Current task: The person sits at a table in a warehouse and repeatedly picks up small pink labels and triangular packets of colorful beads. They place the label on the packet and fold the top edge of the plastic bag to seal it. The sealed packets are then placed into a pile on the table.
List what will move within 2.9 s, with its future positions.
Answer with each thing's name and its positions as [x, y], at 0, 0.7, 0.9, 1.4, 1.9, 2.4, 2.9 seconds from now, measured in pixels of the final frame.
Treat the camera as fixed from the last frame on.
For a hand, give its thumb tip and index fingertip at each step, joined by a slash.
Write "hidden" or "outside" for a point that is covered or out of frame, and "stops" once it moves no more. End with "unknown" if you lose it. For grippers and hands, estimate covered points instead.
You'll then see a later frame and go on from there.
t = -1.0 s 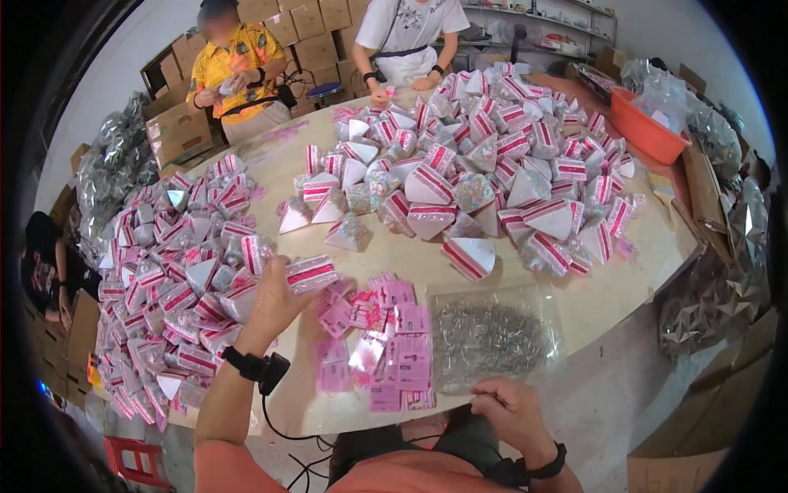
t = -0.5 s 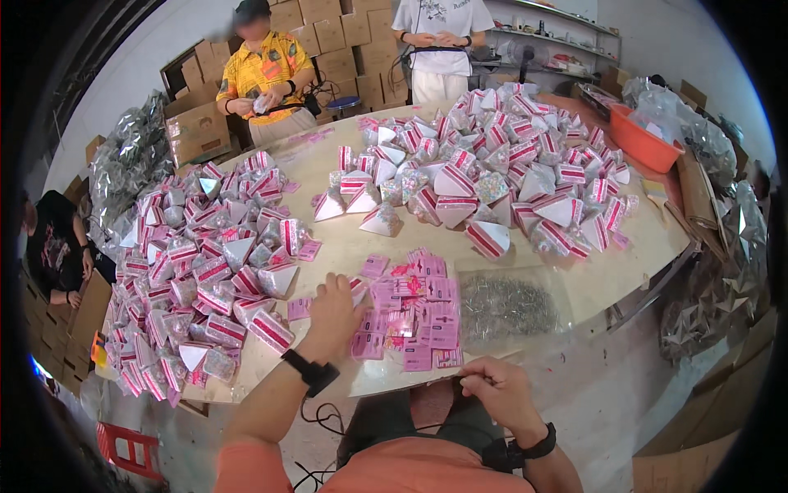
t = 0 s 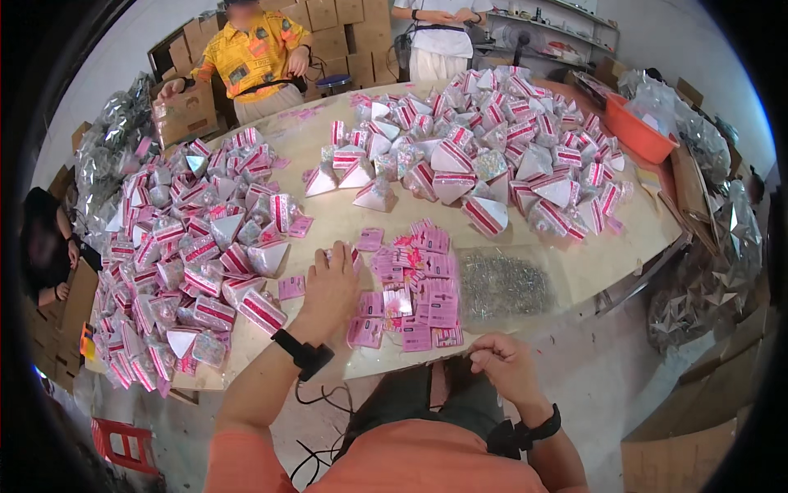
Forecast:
triangular bead packet with pink stripes: [353, 261] [350, 272] [345, 283] [332, 281] [337, 285] [339, 288] [341, 293]
left hand: [349, 281]/[345, 245] [355, 289]/[340, 265] [356, 305]/[332, 265] [362, 300]/[316, 263] [363, 309]/[318, 266] [364, 312]/[315, 265] [369, 313]/[317, 270]
right hand: [475, 356]/[471, 351] [474, 362]/[471, 356] [461, 355]/[458, 349] [375, 314]/[366, 298] [372, 317]/[364, 307] [367, 322]/[367, 309] [380, 324]/[373, 316]

